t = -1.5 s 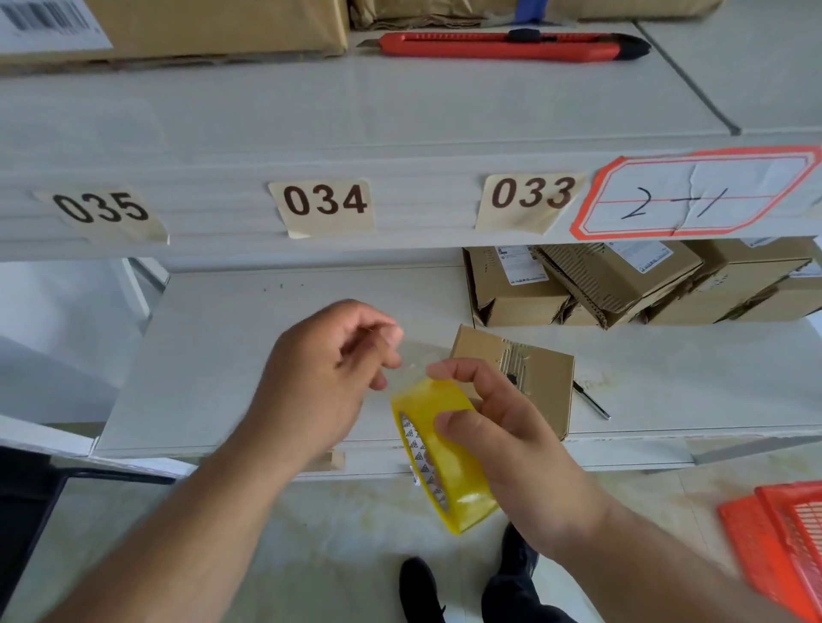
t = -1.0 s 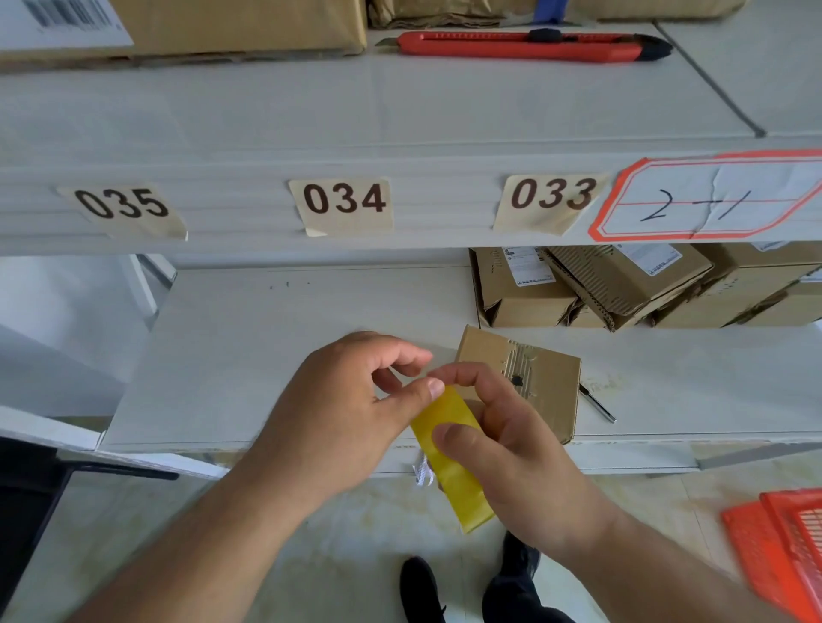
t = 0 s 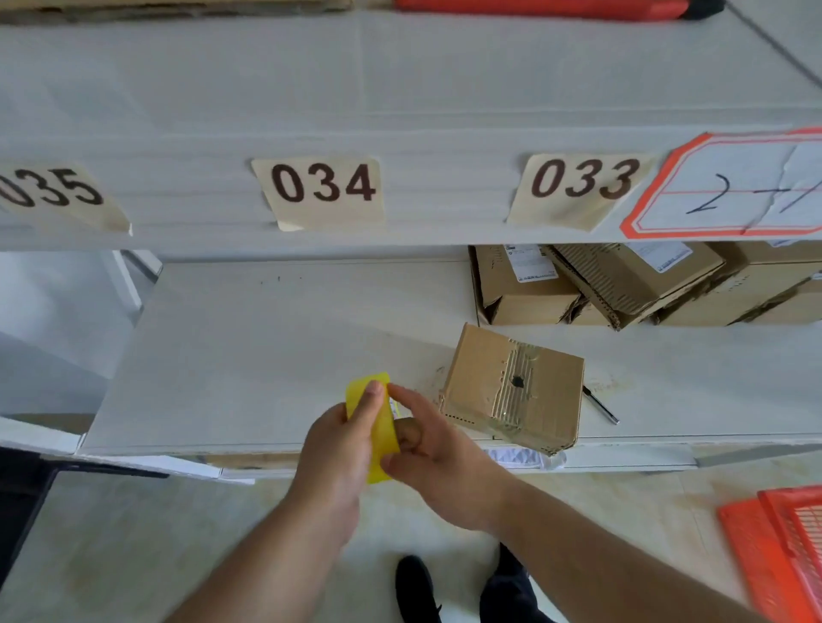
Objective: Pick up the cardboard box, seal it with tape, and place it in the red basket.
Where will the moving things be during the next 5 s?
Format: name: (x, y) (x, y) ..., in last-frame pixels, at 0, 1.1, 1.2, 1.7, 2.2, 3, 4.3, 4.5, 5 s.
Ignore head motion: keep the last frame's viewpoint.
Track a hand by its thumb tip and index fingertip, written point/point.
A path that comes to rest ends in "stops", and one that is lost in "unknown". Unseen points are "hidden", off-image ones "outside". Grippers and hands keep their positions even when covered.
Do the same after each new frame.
yellow tape roll: (372, 428) (313, 374) stops
small cardboard box: (514, 389) (489, 378) (490, 377) (479, 387) (489, 392) (476, 406) (468, 412) (487, 390) (477, 396)
left hand: (379, 379)/(391, 417) (451, 368)/(412, 374) (452, 367)/(417, 379) (449, 364)/(426, 395) (407, 374)/(391, 383) (454, 402)/(456, 416) (437, 405)/(419, 425) (436, 413)/(455, 417) (434, 371)/(402, 382)
right hand: (385, 463)/(383, 394) (460, 435)/(456, 399) (458, 433)/(462, 398) (486, 352)/(510, 367) (466, 439)/(469, 410) (490, 359)/(499, 393) (480, 364)/(496, 387) (482, 387)/(482, 356) (463, 435)/(467, 399)

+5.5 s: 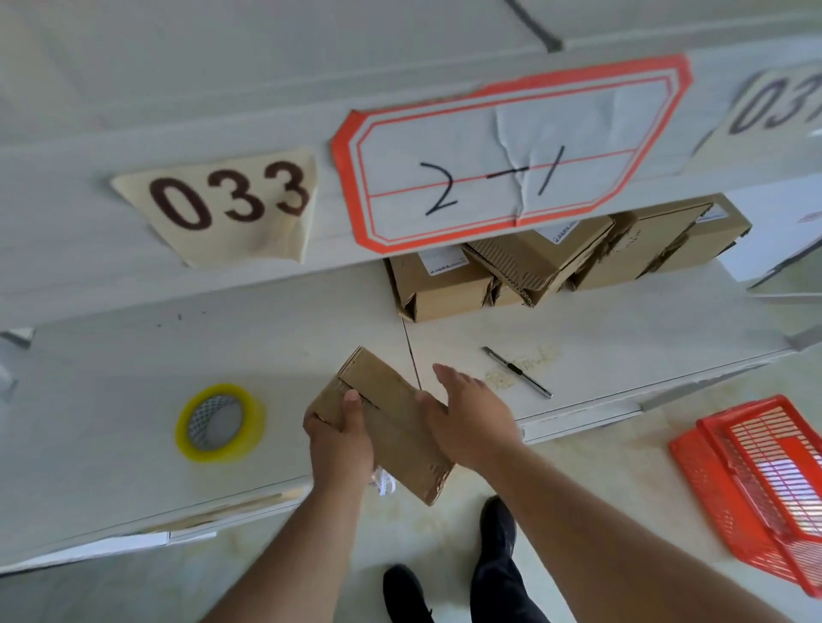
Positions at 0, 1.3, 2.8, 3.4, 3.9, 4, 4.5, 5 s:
yellow tape roll: (220, 423) (231, 426) (561, 509) (503, 476) (512, 439) (540, 404) (529, 376) (518, 370)
small cardboard box: (388, 424) (403, 395) stops
left hand: (352, 383)/(317, 398) (247, 434)/(242, 441) (443, 452)/(447, 490) (409, 459)/(440, 475) (346, 450)/(354, 483) (329, 433)/(337, 464) (336, 441)/(340, 448) (357, 442)/(355, 459)
right hand: (423, 385)/(438, 363) (475, 443)/(466, 429) (559, 520)/(564, 495) (445, 456)/(532, 452) (466, 450)/(530, 411) (478, 430)/(540, 383) (474, 364)/(521, 362) (476, 370)/(512, 348)

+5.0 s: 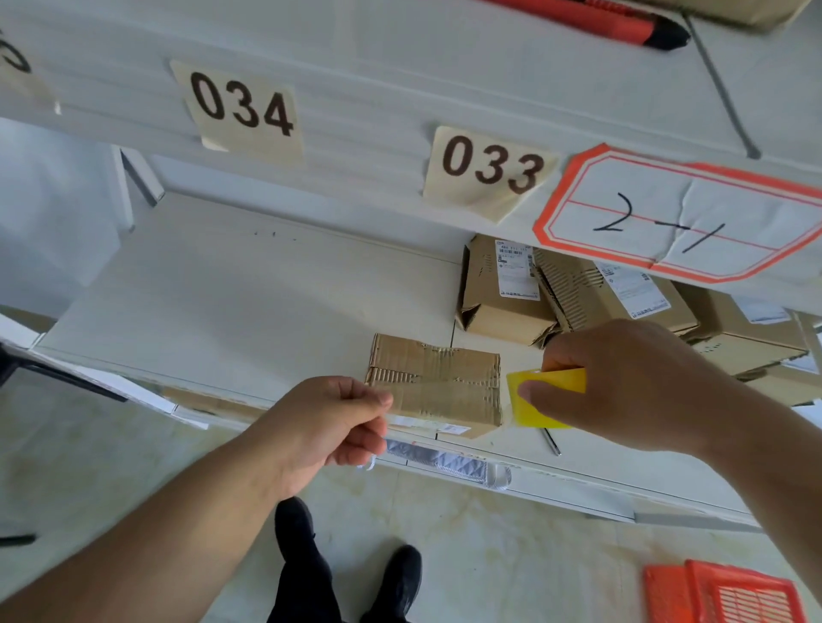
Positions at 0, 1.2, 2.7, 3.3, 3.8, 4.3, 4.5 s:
yellow tape roll: (565, 399) (577, 393) (563, 406) (559, 410) (560, 414) (573, 414) (562, 368)
small cardboard box: (434, 385) (434, 385) (434, 385) (434, 385) (438, 383) (437, 384) (495, 377)
left hand: (391, 398)/(383, 410) (347, 343)/(349, 360) (350, 352)/(353, 369) (363, 363)/(348, 363) (468, 421)/(453, 337) (505, 430)/(520, 334) (483, 416)/(475, 311)
right hand: (526, 383)/(561, 384) (521, 356)/(571, 386) (503, 377)/(562, 400) (503, 377)/(558, 402) (501, 375)/(552, 407) (514, 371)/(574, 401) (524, 359)/(557, 369)

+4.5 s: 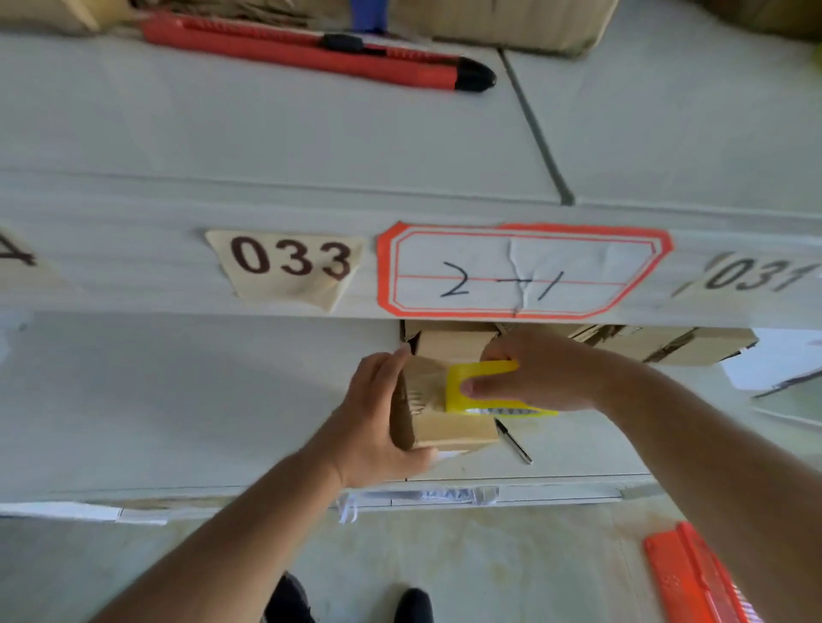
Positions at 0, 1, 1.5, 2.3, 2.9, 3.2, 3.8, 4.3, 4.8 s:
yellow tape roll: (501, 388) (499, 397) (490, 412) (384, 430) (520, 425) (513, 429) (530, 439) (400, 418) (506, 400)
small cardboard box: (442, 409) (371, 425) (377, 422) (392, 450) (394, 443) (393, 442) (394, 440) (410, 434) (401, 424)
left hand: (436, 455)/(408, 345) (362, 473)/(349, 365) (380, 469)/(361, 355) (355, 501)/(338, 391) (367, 498)/(351, 398) (367, 498)/(350, 399) (473, 470)/(466, 370) (398, 475)/(383, 366) (390, 477)/(368, 370)
right hand: (461, 388)/(498, 388) (435, 384)/(490, 384) (424, 395)/(486, 400) (333, 427)/(371, 409) (469, 414)/(526, 417) (465, 418)/(517, 422) (466, 409)/(521, 424) (338, 408)/(383, 394) (448, 398)/(503, 387)

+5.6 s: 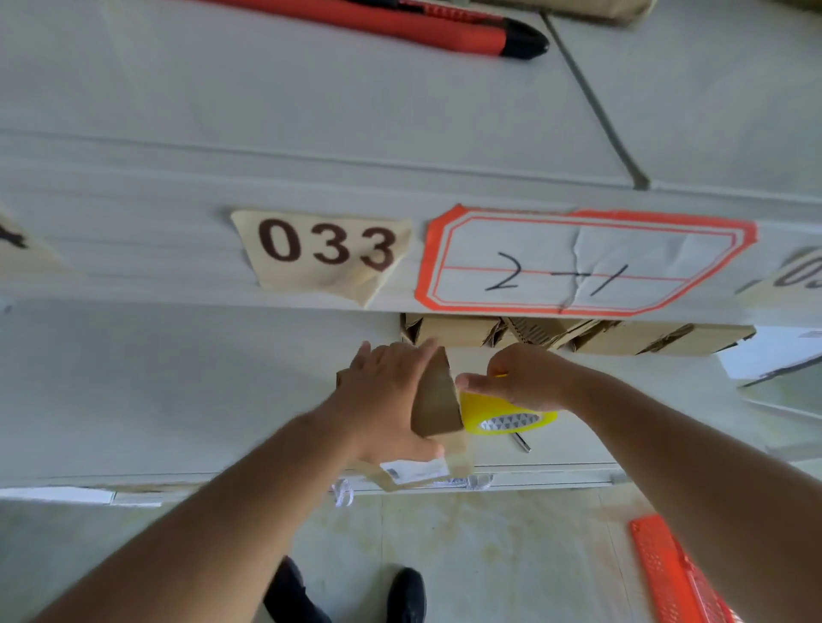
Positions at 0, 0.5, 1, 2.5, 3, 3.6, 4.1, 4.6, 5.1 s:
yellow tape roll: (507, 409) (376, 386) (367, 397) (365, 408) (362, 409) (358, 411) stops
small cardboard box: (406, 416) (351, 408) (369, 422) (373, 428) (373, 428) (373, 428) (373, 428) (373, 428) (365, 428)
thin black and silver knife: (515, 435) (515, 435) (515, 435) (444, 381) (438, 384) (442, 404) (426, 415) (466, 408) (484, 419)
left hand: (443, 451)/(438, 337) (310, 380)/(296, 378) (392, 333)/(394, 377) (410, 367)/(394, 360) (422, 381)/(404, 387) (413, 383)/(400, 388) (412, 382)/(401, 388) (415, 385)/(399, 391) (408, 382)/(401, 384)
right hand: (455, 376)/(507, 396) (356, 344)/(358, 370) (413, 349)/(358, 405) (436, 401)/(434, 417) (436, 396)/(430, 412) (456, 414)/(462, 443) (439, 417)/(438, 435) (468, 394)/(475, 388) (410, 362)/(401, 379)

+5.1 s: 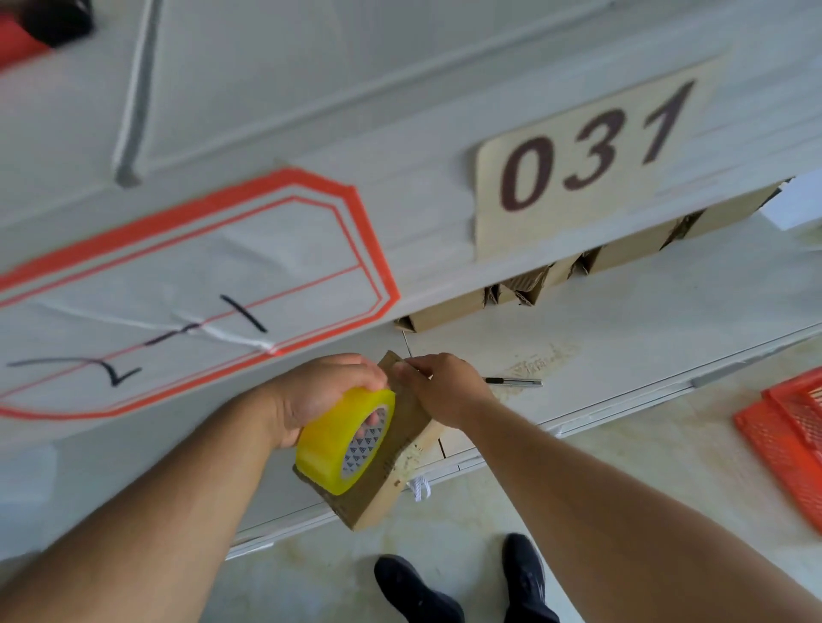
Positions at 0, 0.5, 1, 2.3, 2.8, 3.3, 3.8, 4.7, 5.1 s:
yellow tape roll: (344, 438) (248, 481) (252, 551) (432, 618) (438, 602) outside outside (307, 574) (205, 497)
small cardboard box: (372, 443) (376, 436) (383, 409) stops
left hand: (387, 387)/(388, 388) (224, 415)/(237, 410) (227, 467)/(194, 442) (324, 531)/(304, 498) (310, 574)/(307, 535) (371, 537)/(342, 481) (376, 556)/(359, 555) (262, 523)/(324, 511) (249, 485)/(238, 520)
right hand: (401, 359)/(402, 376) (321, 531)/(337, 456) (295, 516)/(322, 480) (393, 561)/(355, 516) (401, 542)/(356, 497) (415, 566)/(367, 546) (416, 594)/(363, 585) (312, 542)/(297, 508) (366, 439)/(370, 470)

